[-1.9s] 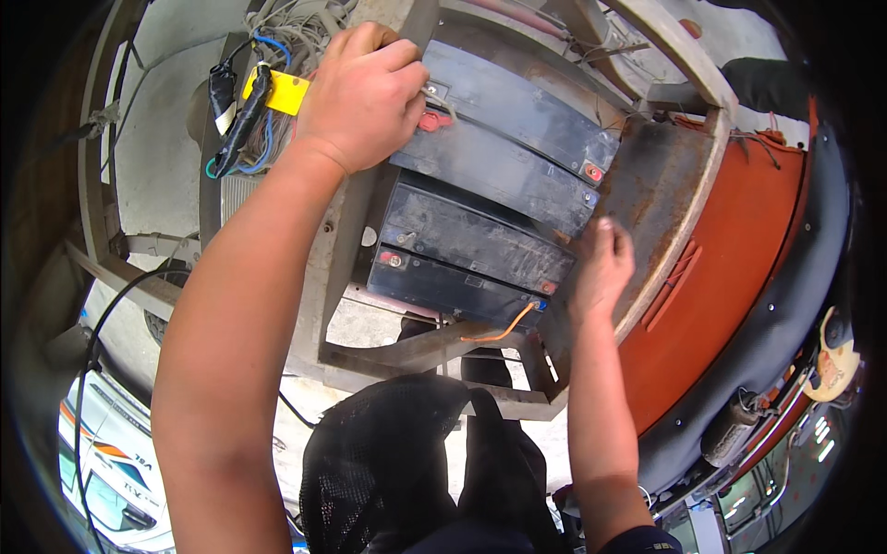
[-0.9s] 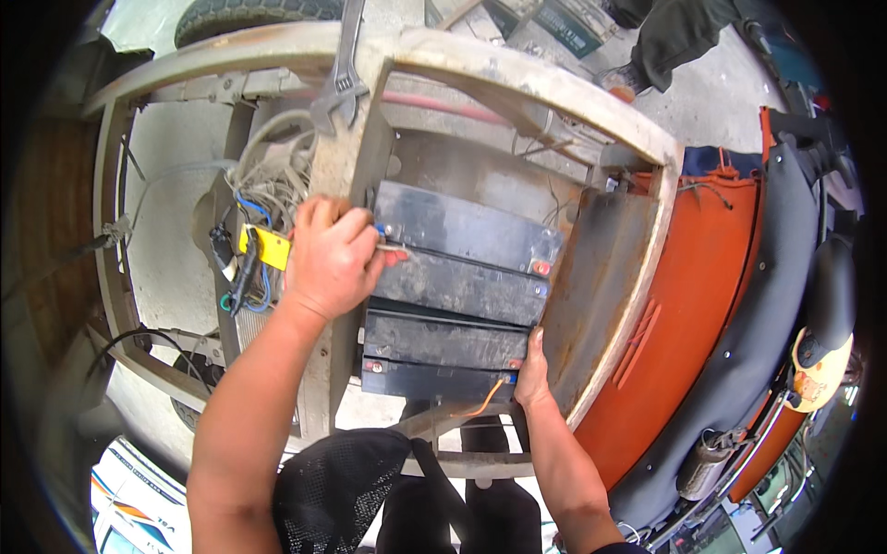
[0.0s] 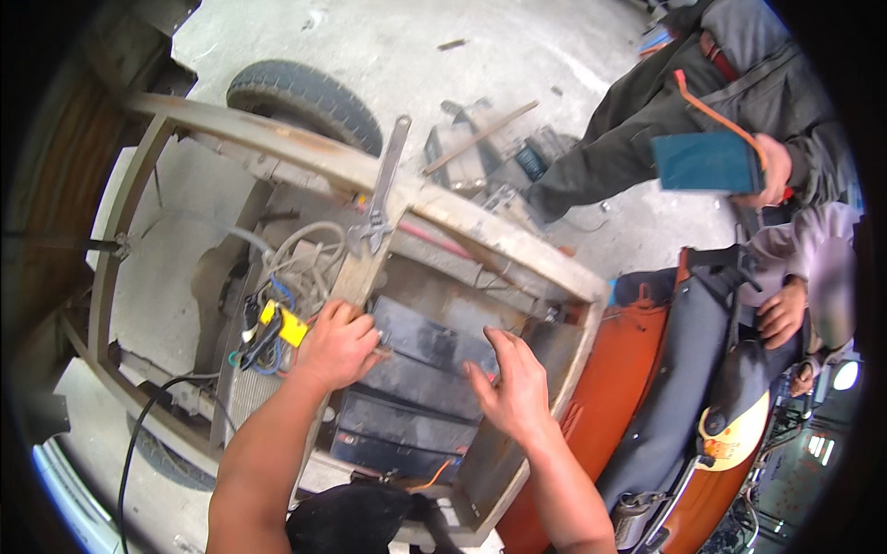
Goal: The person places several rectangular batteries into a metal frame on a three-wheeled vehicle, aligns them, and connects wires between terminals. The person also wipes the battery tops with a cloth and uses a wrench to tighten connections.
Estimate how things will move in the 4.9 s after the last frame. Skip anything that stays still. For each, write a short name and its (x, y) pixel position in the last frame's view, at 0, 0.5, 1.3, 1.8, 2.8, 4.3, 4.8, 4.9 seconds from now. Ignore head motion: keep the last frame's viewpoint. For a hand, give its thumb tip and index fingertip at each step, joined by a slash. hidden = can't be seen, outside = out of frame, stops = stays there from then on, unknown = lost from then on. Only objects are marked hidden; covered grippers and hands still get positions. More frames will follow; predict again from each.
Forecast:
dark teal battery with two orange wires: (707, 162) (707, 162) (493, 375) (468, 371) (487, 376) (454, 304) (444, 305) (443, 306)
right hand: (467, 363)/(488, 326) (697, 330)/(771, 205) (556, 408)/(534, 358) (455, 450)/(437, 425) (458, 403)/(517, 403) (474, 357)/(489, 287) (470, 341)/(472, 281) (468, 337)/(469, 281)

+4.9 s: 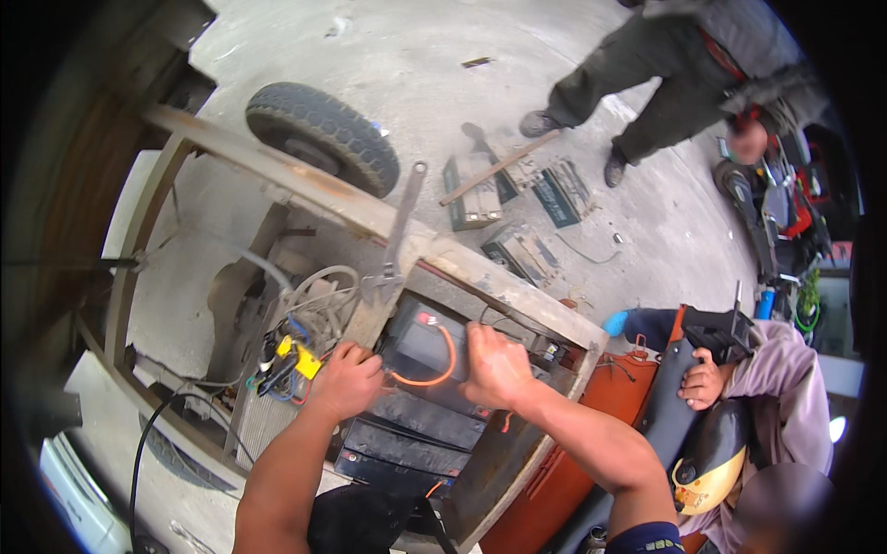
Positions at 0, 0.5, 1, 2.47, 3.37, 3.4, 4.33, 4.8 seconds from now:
left hand: (380, 389)/(372, 379) (369, 385)/(362, 380) (367, 387)/(361, 380) (368, 419)/(340, 389) (353, 433)/(339, 415) (353, 432)/(339, 415) (378, 392)/(354, 367) (393, 378)/(361, 342)
right hand: (468, 379)/(473, 327) (452, 365)/(448, 323) (441, 368)/(444, 326) (444, 463)/(446, 455) (435, 465)/(446, 449) (435, 465)/(445, 449) (452, 423)/(472, 414) (452, 404)/(488, 390)

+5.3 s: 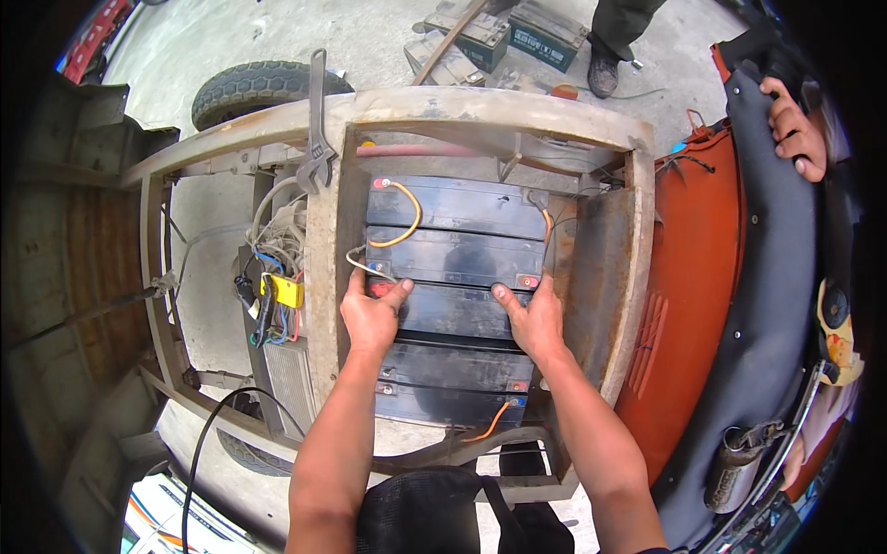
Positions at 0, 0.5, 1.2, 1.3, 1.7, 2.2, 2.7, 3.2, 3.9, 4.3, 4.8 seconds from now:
left hand: (408, 283)/(369, 261) (401, 283)/(366, 264) (399, 236)/(371, 213) (395, 239)/(367, 214) (397, 237)/(370, 218) (390, 238)/(378, 221) (393, 243)/(365, 233) (399, 262)/(368, 244) (399, 268)/(378, 255) (399, 275)/(390, 277) (399, 275)/(390, 274)
right hand: (495, 287)/(535, 269) (492, 288)/(538, 265) (490, 287)/(544, 250) (490, 288)/(543, 250) (491, 289)/(542, 251) (493, 289)/(542, 249) (495, 287)/(550, 255) (498, 274)/(553, 237) (505, 274)/(548, 240) stops

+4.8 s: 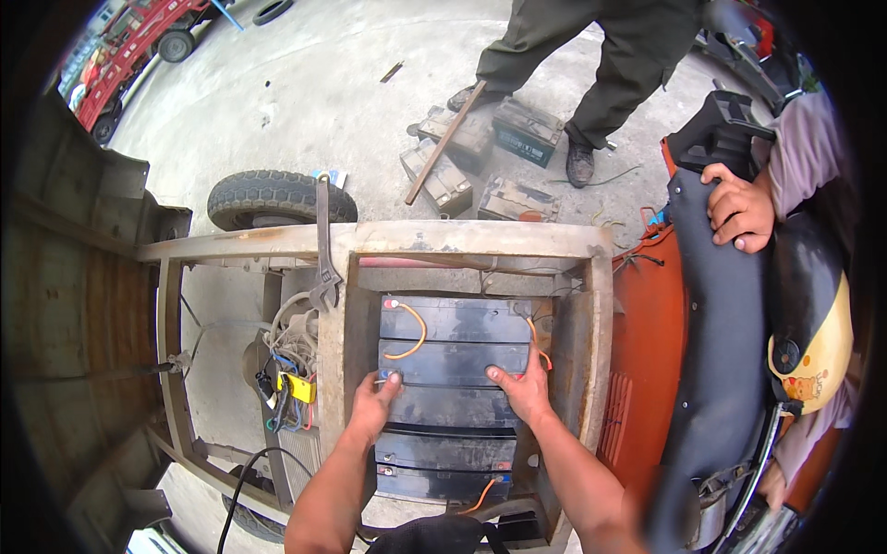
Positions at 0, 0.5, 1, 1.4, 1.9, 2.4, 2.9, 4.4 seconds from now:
left hand: (397, 374)/(388, 372) (398, 372)/(392, 373) (404, 374)/(387, 371) (394, 436)/(376, 416) (394, 410)/(379, 398) (382, 404)/(386, 408) (384, 408)/(391, 408) (388, 432)/(400, 436)
right hand: (485, 368)/(522, 337) (481, 360)/(497, 320) (507, 430)/(526, 391) (473, 374)/(499, 356) (471, 449)/(497, 411) (506, 448)/(527, 433) (494, 449)/(517, 426) (502, 450)/(515, 440)

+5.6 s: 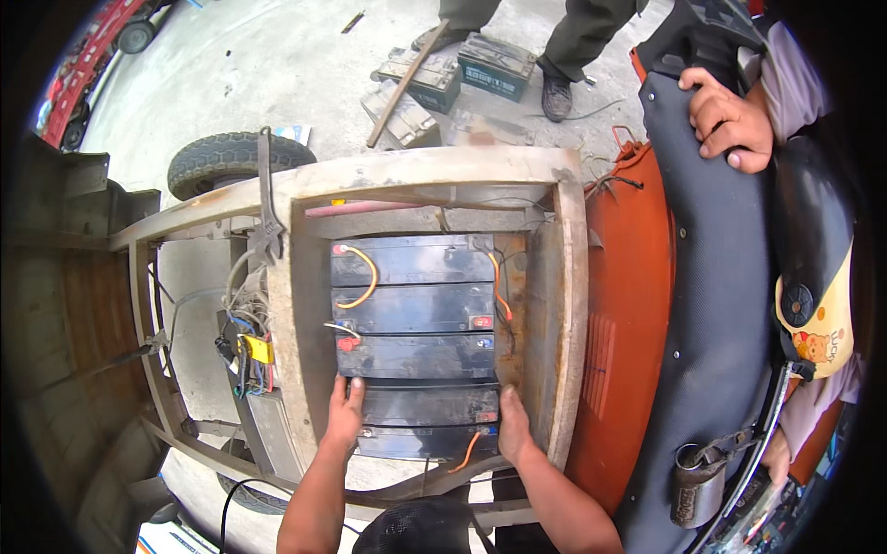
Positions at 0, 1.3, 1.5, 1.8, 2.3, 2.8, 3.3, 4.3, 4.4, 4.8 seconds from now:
left hand: (358, 380)/(346, 366) (348, 374)/(356, 370) (350, 372)/(355, 370) (347, 373)/(359, 375) (339, 373)/(354, 369) (343, 377)/(353, 379) (368, 421)/(350, 408) (386, 413)/(377, 395) (393, 412)/(380, 386) (452, 419)/(396, 368)
right hand: (503, 385)/(488, 381) (500, 381)/(493, 377) (500, 384)/(491, 382) (496, 383)/(489, 383) (489, 387)/(483, 383) (489, 385)/(480, 386) (518, 439)/(527, 419) outside outside/(657, 553) outside

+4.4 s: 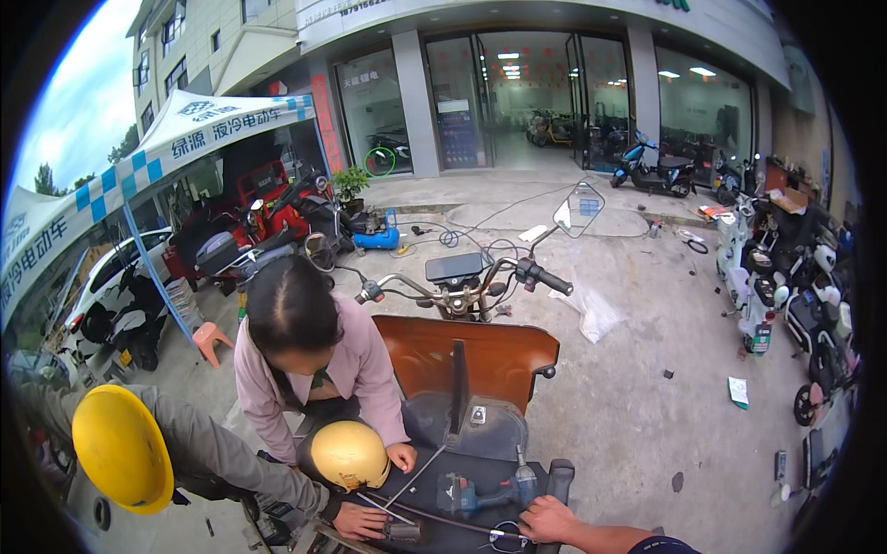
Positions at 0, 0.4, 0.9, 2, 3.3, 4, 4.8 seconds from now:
right hand: (520, 527)/(526, 519) (524, 529)/(526, 520) (516, 524)/(518, 519) (504, 509)/(503, 498) (515, 516)/(523, 510) stops

